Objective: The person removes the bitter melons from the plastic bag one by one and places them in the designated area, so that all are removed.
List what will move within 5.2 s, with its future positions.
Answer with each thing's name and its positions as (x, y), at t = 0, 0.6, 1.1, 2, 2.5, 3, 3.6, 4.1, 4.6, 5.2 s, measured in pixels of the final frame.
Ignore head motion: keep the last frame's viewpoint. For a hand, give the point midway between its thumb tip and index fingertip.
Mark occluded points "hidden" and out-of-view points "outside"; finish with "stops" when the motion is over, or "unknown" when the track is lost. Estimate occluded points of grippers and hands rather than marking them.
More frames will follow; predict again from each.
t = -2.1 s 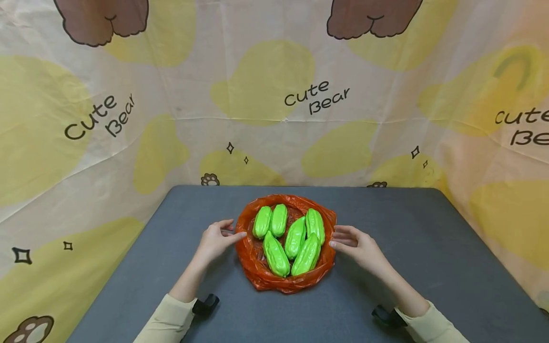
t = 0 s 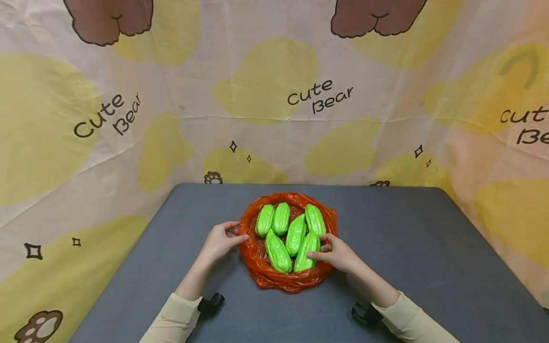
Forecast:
green bitter melon: (307, 252) (312, 248) (318, 240) (340, 230) (355, 227) (363, 225) (367, 224) (366, 222) (363, 221) (360, 220)
right hand: (310, 248) (315, 241) (321, 232) (343, 219) (359, 217) (367, 216) (370, 215) (368, 214) (365, 213) (363, 212)

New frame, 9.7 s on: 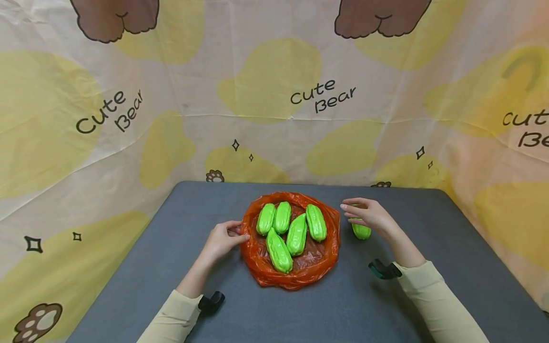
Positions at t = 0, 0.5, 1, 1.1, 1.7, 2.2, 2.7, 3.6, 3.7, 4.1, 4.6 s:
right hand: (340, 204) (329, 207) (322, 209) (322, 210) (320, 213) (317, 215) (316, 217) (315, 217) (316, 217) (317, 215) (318, 212)

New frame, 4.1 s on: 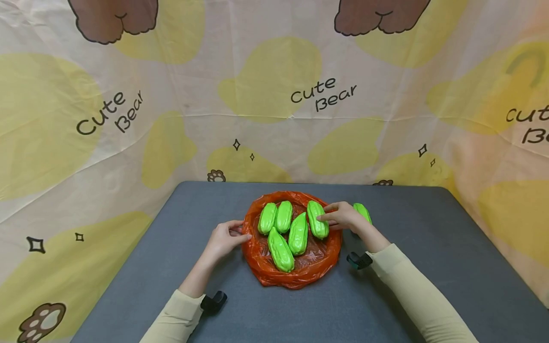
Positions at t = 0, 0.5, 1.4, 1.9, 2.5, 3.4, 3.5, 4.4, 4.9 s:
green bitter melon: (317, 219) (319, 217) (330, 214) (341, 214) (353, 214) (370, 214) (372, 215) (387, 222) (387, 223)
right hand: (318, 214) (319, 211) (331, 208) (342, 209) (355, 208) (372, 208) (375, 209) (390, 218) (391, 218)

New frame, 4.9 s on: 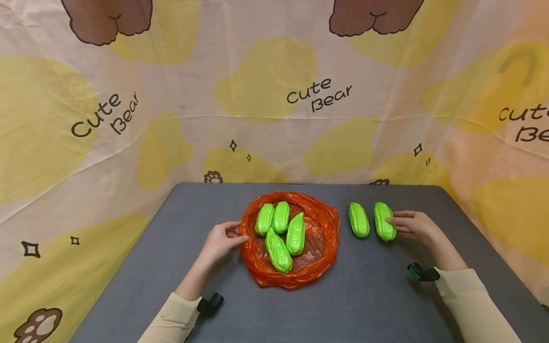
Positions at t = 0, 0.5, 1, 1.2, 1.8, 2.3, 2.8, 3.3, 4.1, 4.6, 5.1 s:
right hand: (388, 217) (387, 217) (387, 218) (387, 218) (386, 218) (388, 218) (391, 216) (400, 210) (385, 205) (363, 203) (342, 204)

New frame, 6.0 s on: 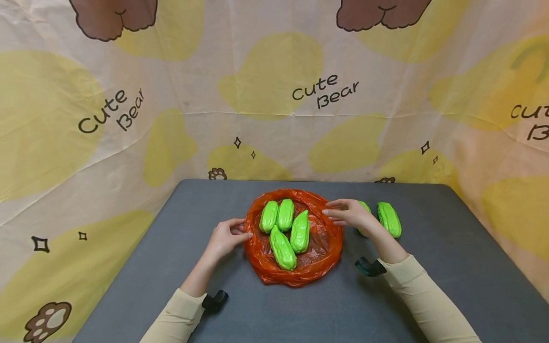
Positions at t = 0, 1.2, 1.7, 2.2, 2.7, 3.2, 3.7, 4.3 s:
right hand: (322, 209) (307, 218) (305, 221) stops

